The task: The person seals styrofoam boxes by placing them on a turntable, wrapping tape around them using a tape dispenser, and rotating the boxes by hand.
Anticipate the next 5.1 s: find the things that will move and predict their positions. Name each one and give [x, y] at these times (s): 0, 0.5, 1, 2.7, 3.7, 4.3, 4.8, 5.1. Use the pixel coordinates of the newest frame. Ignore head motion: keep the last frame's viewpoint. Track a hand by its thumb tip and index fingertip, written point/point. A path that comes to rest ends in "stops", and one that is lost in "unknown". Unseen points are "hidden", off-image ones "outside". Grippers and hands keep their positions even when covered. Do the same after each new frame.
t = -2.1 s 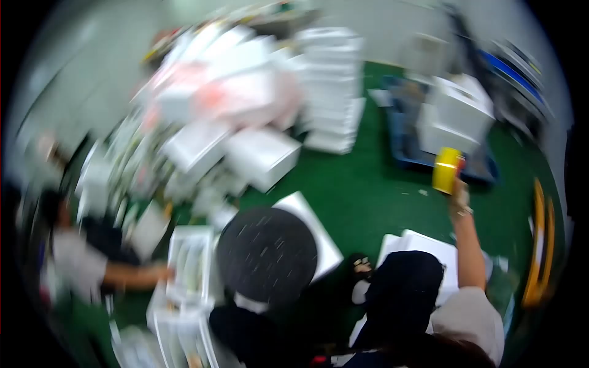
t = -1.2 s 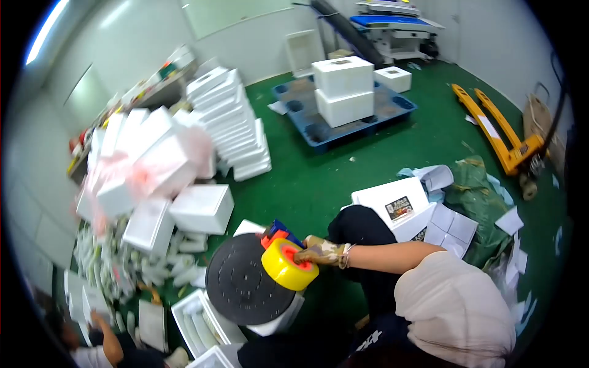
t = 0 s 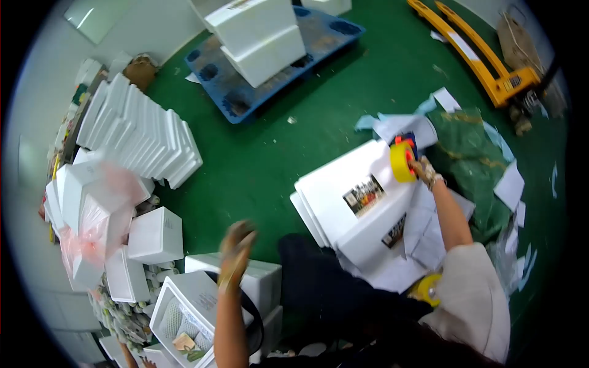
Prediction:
tape dispenser with yellow tape roll: [403, 158] [433, 157] [163, 298] [210, 229] hidden [234, 123] [259, 85] [213, 137]
white styrofoam box of vegetables: [195, 320] [195, 320] [195, 320] [254, 326] hidden hidden [193, 243] [193, 243]
white styrofoam lid with label: [354, 193] [349, 186] [166, 332] [191, 327] [154, 223] stops
small wooden stool: hidden hidden hidden [329, 355] hidden [332, 327] [336, 276] hidden
left hand: [249, 240]/[244, 227] [295, 186]/[287, 182] [142, 343]/[152, 344] [235, 351]/[226, 348] [221, 308]/[222, 306] [303, 317]/[309, 311] [303, 266]/[309, 263] [308, 244]/[313, 242]
right hand: [407, 164]/[412, 163] [434, 163]/[437, 157] [174, 304]/[184, 297] [211, 229]/[208, 235] [206, 175]/[208, 178] [244, 139]/[247, 143] [256, 98]/[256, 106] [215, 137]/[220, 148]

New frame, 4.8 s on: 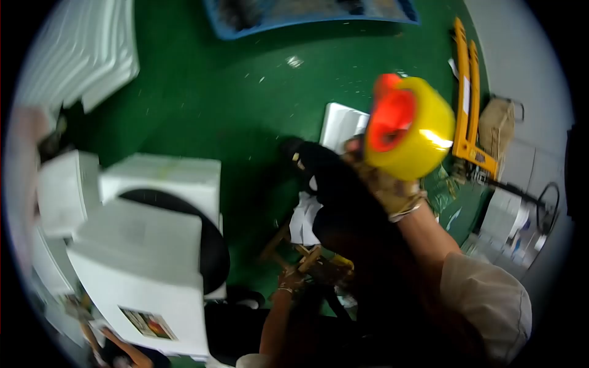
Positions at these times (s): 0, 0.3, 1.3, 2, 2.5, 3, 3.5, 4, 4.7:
tape dispenser with yellow tape roll: [408, 126] [260, 142] [167, 235] [154, 247] [122, 181] [87, 193] [118, 208] [104, 189] [81, 206]
white styrofoam box of vegetables: [143, 239] [143, 239] [181, 303] [192, 316] [163, 304] [136, 231] [143, 250] [154, 288] [132, 245]
white styrofoam lid with label: [138, 308] [138, 308] [139, 293] [151, 306] [141, 294] [140, 285] stops
left hand: [298, 271]/[296, 262] [297, 245]/[296, 236] [110, 310]/[102, 301] [100, 333]/[86, 328] [83, 258]/[78, 253] [87, 252]/[75, 244] [76, 252]/[78, 252] [57, 255]/[49, 243] [66, 250]/[67, 245]
right hand: [398, 152]/[367, 131] [271, 151]/[269, 169] [173, 247]/[157, 229] [164, 256]/[167, 238] [120, 173]/[102, 138] [80, 187]/[62, 170] [118, 199]/[97, 190] [104, 173]/[87, 153] [78, 195]/[56, 192]

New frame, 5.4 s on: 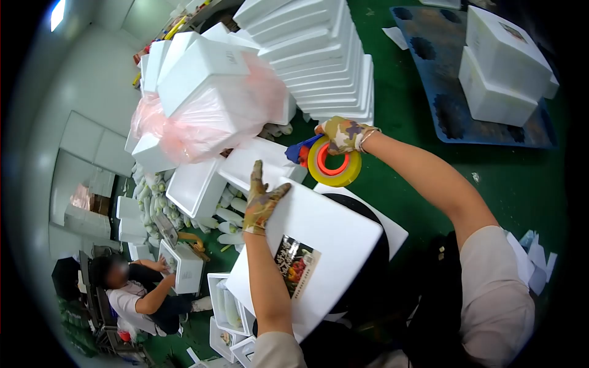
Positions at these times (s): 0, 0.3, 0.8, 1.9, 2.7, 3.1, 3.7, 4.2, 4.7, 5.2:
tape dispenser with yellow tape roll: [329, 160] [324, 164] [419, 215] [380, 219] [455, 278] [452, 310] [382, 356] [335, 209] [348, 199] [357, 207]
white styrofoam box of vegetables: [308, 258] [310, 248] [321, 256] [319, 300] [346, 271] [346, 244] [345, 279] [309, 290] [310, 261] [280, 291]
white styrofoam lid with label: [306, 258] [306, 254] [313, 256] [312, 286] [312, 266] [308, 259] [307, 263] [294, 282] [304, 254] [225, 248]
round black turntable: [364, 248] [364, 248] [368, 237] [363, 287] [382, 296] [378, 262] [375, 258] [322, 359] stops
left hand: [288, 186]/[260, 161] [290, 185]/[278, 178] [288, 183]/[278, 183] [356, 320]/[339, 281] [322, 167]/[316, 158] [256, 184]/[251, 193] [243, 200]/[237, 205] [286, 327]/[272, 317] [333, 316]/[327, 311] [199, 309]/[202, 299]
right hand: [336, 152]/[321, 134] [324, 157]/[302, 143] [427, 207]/[412, 180] [386, 210]/[366, 189] [468, 275]/[464, 248] [467, 303]/[456, 281] [378, 337]/[367, 330] [360, 191]/[322, 181] [360, 193]/[342, 181] [348, 213]/[333, 194]

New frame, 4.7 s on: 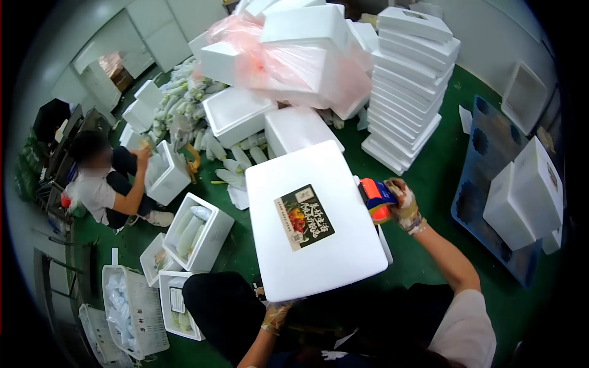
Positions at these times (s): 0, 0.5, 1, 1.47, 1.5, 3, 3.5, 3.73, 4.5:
tape dispenser with yellow tape roll: [377, 200] [380, 210] [366, 217] [422, 249] [421, 242] [387, 229] [433, 252] [424, 243] [386, 304]
white styrofoam box of vegetables: [315, 230] [289, 234] [253, 248] [336, 291] [338, 291] [321, 281] [335, 183] [347, 191] [286, 209]
white styrofoam lid with label: [315, 221] [269, 168] [243, 192] [311, 235] [318, 227] [298, 217] [339, 240] [383, 236] [334, 201]
round black turntable: [336, 305] [336, 305] [336, 305] [336, 305] [336, 305] [336, 305] [325, 265] [350, 265] [337, 250]
left hand: [293, 294]/[289, 287] [199, 207]/[203, 201] [332, 293]/[356, 242] [376, 270]/[388, 233] [375, 272]/[388, 235] [378, 251]/[376, 216] [296, 112]/[285, 106] [346, 142]/[349, 105] [303, 111]/[278, 106]
right hand: [387, 201]/[384, 182] [373, 208]/[367, 189] [367, 217]/[352, 198] [429, 247]/[427, 222] [426, 239]/[424, 215] [397, 228]/[380, 203] [441, 253]/[440, 225] [435, 244]/[432, 216] [396, 294]/[396, 274]

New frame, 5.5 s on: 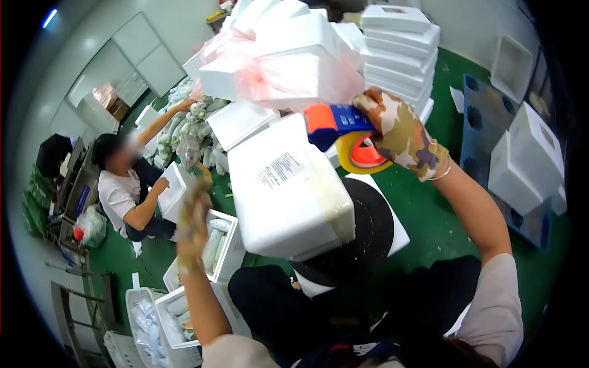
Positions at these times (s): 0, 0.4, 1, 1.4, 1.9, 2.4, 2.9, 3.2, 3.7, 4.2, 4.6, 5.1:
tape dispenser with yellow tape roll: [352, 138] [346, 154] [364, 177] [403, 235] [432, 293] [434, 266] [435, 308] [411, 301] [438, 297] [414, 171] [449, 232] hidden
white styrofoam box of vegetables: [287, 189] [287, 184] [313, 212] [326, 207] [334, 224] [320, 213] [370, 211] [362, 206] [350, 196] [341, 191] [427, 170] [553, 119]
white styrofoam lid with label: [339, 189] [332, 166] [352, 207] [366, 218] [360, 230] [355, 240] [350, 248] [337, 241] [348, 239] [347, 233] [420, 189] hidden
round black turntable: [354, 235] [354, 235] [354, 235] [367, 237] [351, 251] [329, 261] [334, 255] [336, 255] [344, 248] stops
left hand: [207, 200]/[205, 179] [269, 233]/[262, 230] [311, 211]/[298, 184] [345, 286]/[365, 259] [400, 197]/[398, 189] [265, 152]/[258, 150] [417, 191]/[408, 169] [411, 170]/[398, 151] [427, 256]/[432, 249] [275, 255]/[271, 247] [332, 175]/[323, 157] unknown
right hand: [379, 136]/[362, 109] [357, 158]/[355, 135] [369, 174]/[367, 157] [412, 232]/[405, 212] [439, 292]/[438, 272] [444, 265]/[445, 246] [445, 303]/[443, 285] [418, 294]/[411, 275] [444, 292]/[449, 276] [415, 168]/[407, 162] [434, 216]/[427, 208] unknown

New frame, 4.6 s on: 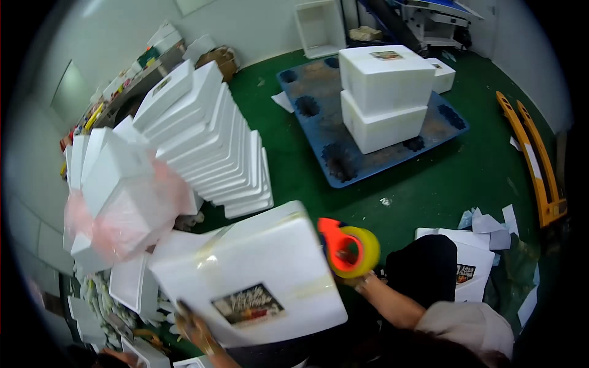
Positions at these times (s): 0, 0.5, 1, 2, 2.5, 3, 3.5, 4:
tape dispenser with yellow tape roll: [349, 248] [473, 50] [345, 196] outside [188, 339] [225, 241] [495, 266] [480, 289]
white styrofoam box of vegetables: [248, 262] [377, 38] [376, 46] [345, 169] [345, 169] [345, 169] hidden hidden
white styrofoam lid with label: [253, 290] [376, 2] [376, 5] [375, 77] [375, 77] hidden hidden hidden
white styrofoam box of vegetables: hidden hidden hidden hidden hidden [232, 338] [294, 347] [303, 350]
left hand: [195, 311]/[180, 298] outside unknown
right hand: [320, 254]/[309, 249] [468, 54]/[452, 46] [347, 216]/[325, 215] outside [184, 342]/[182, 341] [239, 244]/[232, 243] [498, 267]/[494, 267] [481, 289]/[479, 289]

